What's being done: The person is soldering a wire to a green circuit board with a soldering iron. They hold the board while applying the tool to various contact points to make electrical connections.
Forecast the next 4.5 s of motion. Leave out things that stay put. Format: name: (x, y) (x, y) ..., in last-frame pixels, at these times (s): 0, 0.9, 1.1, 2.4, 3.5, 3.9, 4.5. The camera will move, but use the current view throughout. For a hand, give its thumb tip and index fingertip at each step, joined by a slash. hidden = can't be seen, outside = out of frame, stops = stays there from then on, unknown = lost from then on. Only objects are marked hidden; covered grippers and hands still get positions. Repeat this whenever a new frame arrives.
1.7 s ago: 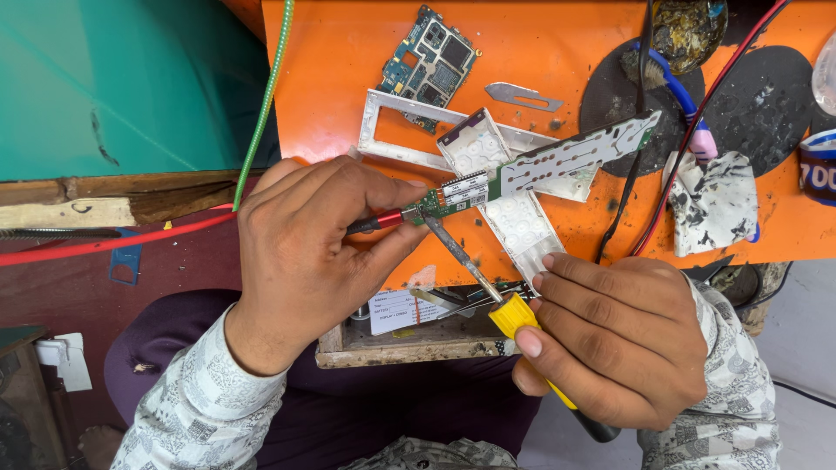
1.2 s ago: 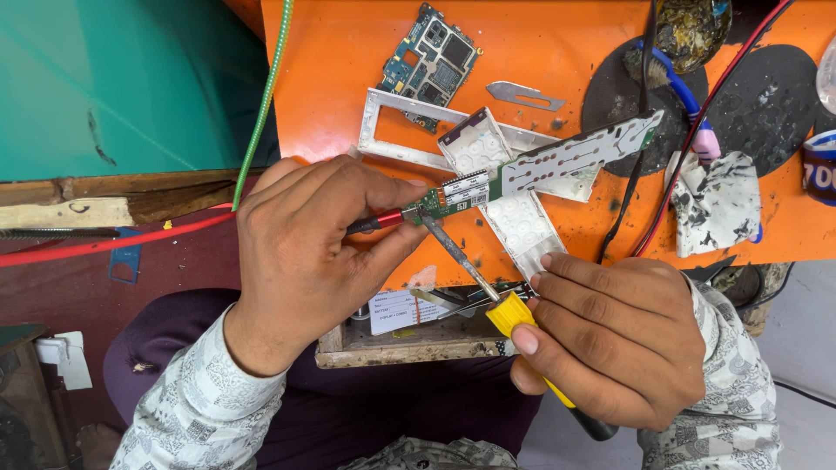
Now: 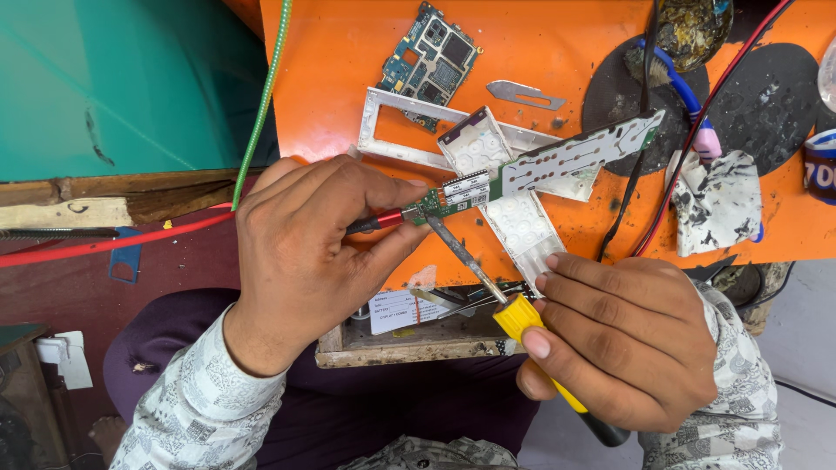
yellow-handled soldering iron: (524, 322) (518, 319) (518, 319) (526, 308) (527, 309) (543, 298) (564, 285)
right hand: (507, 363)/(534, 323) (512, 348)/(529, 318) (513, 348)/(531, 318) (516, 340)/(535, 309) (523, 333)/(536, 312) (533, 331)/(551, 286) (582, 311)/(597, 274)

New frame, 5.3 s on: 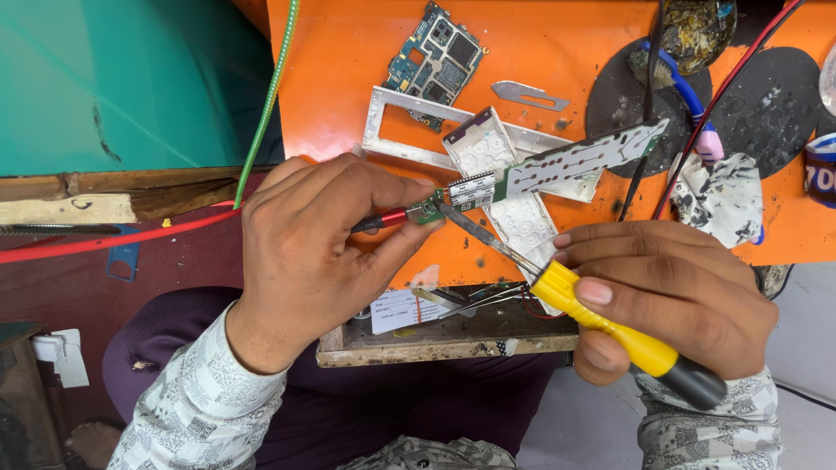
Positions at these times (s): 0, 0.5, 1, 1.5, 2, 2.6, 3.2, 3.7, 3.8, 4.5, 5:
yellow-handled soldering iron: (566, 291) (559, 291) (544, 297) (542, 302) (555, 308) (549, 303) (547, 301) (553, 300) stops
right hand: (577, 318)/(597, 285) (563, 305)/(580, 275) (532, 316)/(558, 291) (536, 319)/(560, 301) (561, 313)/(579, 307) (551, 309)/(568, 299) (550, 308)/(569, 299) (543, 315)/(568, 298) (548, 306)/(572, 287) (561, 300)/(579, 287) (549, 307)/(570, 298)

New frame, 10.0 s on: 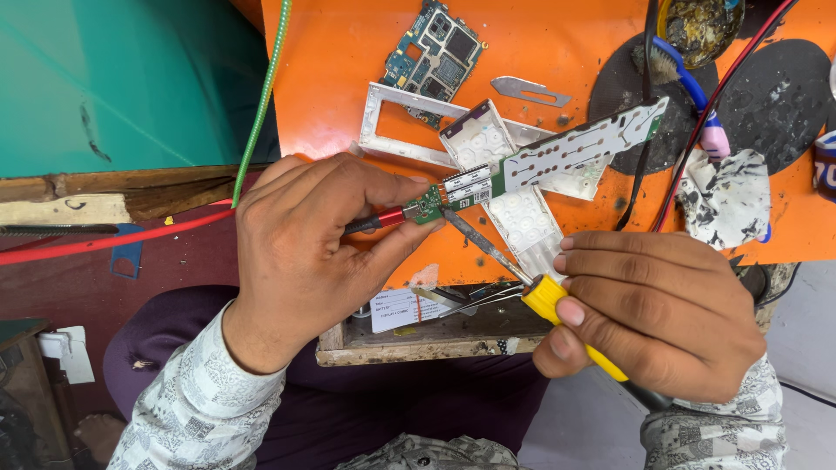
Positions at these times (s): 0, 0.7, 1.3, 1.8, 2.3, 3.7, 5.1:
yellow-handled soldering iron: (550, 302) (532, 309) (543, 299) (535, 302) stops
right hand: (548, 303)/(563, 301) (527, 308)/(549, 319) (526, 307)/(556, 308) (514, 305)/(544, 314) (524, 301)/(544, 312) (522, 303)/(542, 314) (518, 309)/(545, 315)

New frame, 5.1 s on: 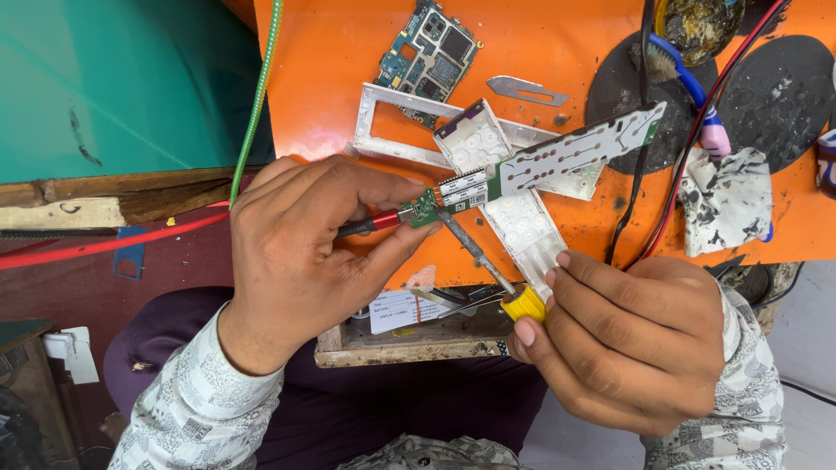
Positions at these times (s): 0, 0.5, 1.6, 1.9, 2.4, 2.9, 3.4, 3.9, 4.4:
long green and white circuit board: (532, 166) (532, 169) (525, 169) (527, 170) (529, 173) (522, 168) (521, 165) (532, 193) (536, 203)
yellow-handled soldering iron: (528, 308) (528, 313) (576, 306) (554, 310) (552, 303) (524, 311) (518, 312) (546, 335) (553, 355)
cable with red and black plug: (372, 223) (371, 225) (364, 228) (365, 229) (366, 230) (364, 230) (366, 228) (369, 259) (367, 270)
left hand: (429, 222)/(396, 207) (431, 222)/(397, 206) (419, 228)/(387, 204) (421, 230)/(389, 205) (423, 234)/(388, 209) (422, 226)/(392, 205) (424, 221)/(392, 203) (430, 258)/(400, 220) (428, 268)/(401, 233)
right hand: (511, 315)/(538, 321) (516, 318)/(540, 324) (527, 332)/(580, 310) (532, 330)/(583, 300) (531, 316)/(574, 283) (493, 319)/(523, 307) (494, 321)/(519, 321) (521, 334)/(547, 343) (526, 352)/(544, 366)

